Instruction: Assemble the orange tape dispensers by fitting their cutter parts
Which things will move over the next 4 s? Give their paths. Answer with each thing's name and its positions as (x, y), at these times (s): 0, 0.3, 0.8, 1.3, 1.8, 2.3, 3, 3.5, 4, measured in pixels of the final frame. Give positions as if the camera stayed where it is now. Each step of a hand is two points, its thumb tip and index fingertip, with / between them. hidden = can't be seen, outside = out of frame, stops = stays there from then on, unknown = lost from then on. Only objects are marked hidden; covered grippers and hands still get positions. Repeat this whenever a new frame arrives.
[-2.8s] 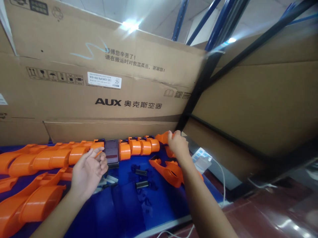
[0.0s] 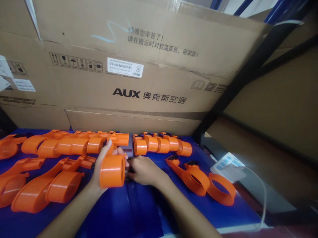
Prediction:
orange tape dispenser: hidden (114, 169) (123, 175) (118, 179) (117, 183) (125, 186) (122, 184) (127, 182) (130, 181)
silver cutter blade: hidden (133, 156) (146, 143) (147, 145) (142, 147) (144, 144) (143, 146) (138, 143) (129, 143)
right hand: (130, 172)/(128, 170) (136, 161)/(138, 162) (145, 147)/(151, 149) (150, 144)/(150, 142) (144, 146)/(143, 142) (147, 145)/(146, 143) (147, 146)/(146, 144) (145, 146)/(145, 141) (139, 152)/(135, 146)

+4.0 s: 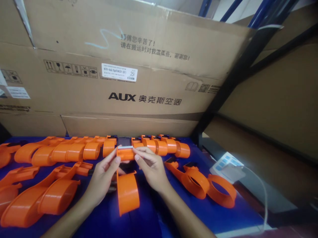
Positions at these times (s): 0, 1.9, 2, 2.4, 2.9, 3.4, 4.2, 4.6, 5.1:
orange tape dispenser: (127, 187) hidden hidden (122, 191) (120, 190) (116, 187) (118, 193) (119, 194) (120, 195)
silver cutter blade: (125, 147) hidden hidden hidden hidden (116, 146) hidden hidden hidden
black plastic roller: hidden (124, 161) (132, 152) (128, 154) (123, 153) (116, 151) (121, 155) stops
small blue side cap: hidden hidden hidden hidden hidden hidden (136, 157) (131, 164) (128, 164)
right hand: (136, 156)/(132, 150) (129, 165)/(130, 165) (135, 159)/(136, 158) (137, 158)/(135, 153) (136, 157)/(134, 153) (132, 175)/(137, 169) (137, 157)/(139, 160) (133, 164)/(133, 166) (129, 166)/(131, 169)

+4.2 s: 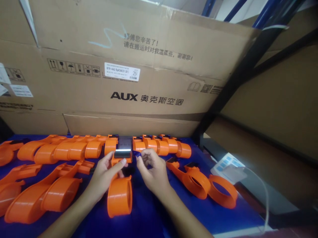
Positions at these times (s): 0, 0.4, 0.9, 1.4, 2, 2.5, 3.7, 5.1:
orange tape dispenser: (120, 191) (121, 193) (122, 193) (119, 209) (118, 201) (110, 186) (116, 179) (113, 163)
black plastic roller: (122, 154) (122, 154) (123, 155) (130, 163) hidden hidden hidden hidden
small blue side cap: (138, 156) (133, 163) (130, 163) (136, 172) (129, 168) (109, 150) (112, 149) hidden
translucent blue guard strip: hidden hidden hidden hidden hidden hidden (129, 161) (125, 172)
left hand: (126, 158)/(125, 153) (126, 159)/(125, 155) (127, 160)/(126, 154) (132, 169)/(130, 149) (129, 167)/(131, 154) (109, 149)/(121, 153) (114, 150)/(118, 146) (116, 166)/(115, 152)
right hand: (138, 156)/(141, 159) (134, 163)/(134, 165) (131, 165)/(133, 168) (140, 159)/(134, 148) (132, 160)/(138, 157) (125, 177)/(133, 179) (132, 157)/(133, 161) (120, 183)/(126, 157)

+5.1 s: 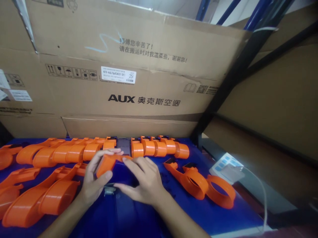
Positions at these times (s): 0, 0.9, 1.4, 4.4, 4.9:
orange tape dispenser: (109, 165) (107, 168) (127, 181) hidden (194, 153)
translucent blue guard strip: (122, 174) (122, 174) (120, 158) hidden hidden
left hand: (112, 168)/(112, 154) (110, 172)/(109, 154) (109, 158)/(110, 152) (26, 196)/(60, 180) (55, 191)/(81, 176)
right hand: (117, 185)/(123, 159) (119, 187)/(127, 154) (139, 170)/(129, 155) (171, 133)/(169, 139) (131, 145)/(131, 150)

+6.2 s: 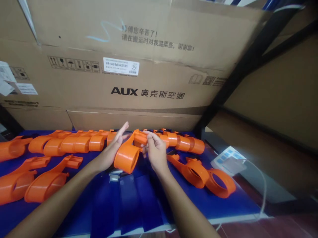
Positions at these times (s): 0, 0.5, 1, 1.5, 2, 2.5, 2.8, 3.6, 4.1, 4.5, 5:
orange tape dispenser: (128, 155) (106, 157) (109, 158) (108, 159) (111, 164) (122, 178) (121, 179) (122, 177) (123, 176) (126, 177) (117, 176)
silver cutter blade: hidden hidden hidden (123, 167) (132, 156) (142, 142) (141, 139) (139, 140) (133, 140) (129, 140) (125, 138)
left hand: (120, 136)/(128, 123) (107, 136)/(107, 136) (110, 137)/(110, 135) (109, 137)/(108, 136) (113, 140)/(113, 136) (123, 146)/(122, 141) (121, 145)/(121, 141) (122, 144)/(122, 142) (123, 145)/(123, 141) (124, 147)/(123, 140) (121, 145)/(121, 141)
right hand: (148, 133)/(143, 131) (122, 164)/(123, 164) (120, 170)/(120, 168) (125, 166)/(125, 167) (138, 153)/(136, 158) (147, 139)/(149, 133) (146, 138)/(146, 136) (144, 139)/(145, 140) (142, 147)/(138, 138) (141, 151)/(133, 140) (137, 161)/(137, 164)

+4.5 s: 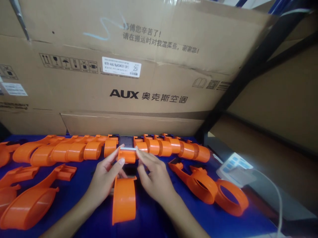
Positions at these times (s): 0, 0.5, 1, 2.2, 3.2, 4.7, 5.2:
orange tape dispenser: (125, 194) (114, 191) (116, 188) (124, 196) (124, 193) (126, 197) (125, 199)
silver cutter blade: (128, 149) (124, 145) (122, 144) hidden hidden hidden hidden
black plastic roller: hidden hidden (138, 159) (125, 154) (123, 154) (125, 156) (126, 157)
small blue side cap: hidden hidden hidden hidden (143, 159) (132, 167) (133, 167)
left hand: (123, 157)/(121, 147) (120, 155)/(119, 148) (118, 154)/(117, 145) (128, 162)/(126, 152) (127, 159)/(124, 152) (128, 161)/(127, 154) (129, 162)/(128, 153)
right hand: (142, 161)/(134, 148) (137, 171)/(137, 174) (143, 162)/(144, 160) (151, 154)/(153, 161) (142, 159)/(138, 163) (137, 165)/(139, 170) (138, 167)/(141, 170)

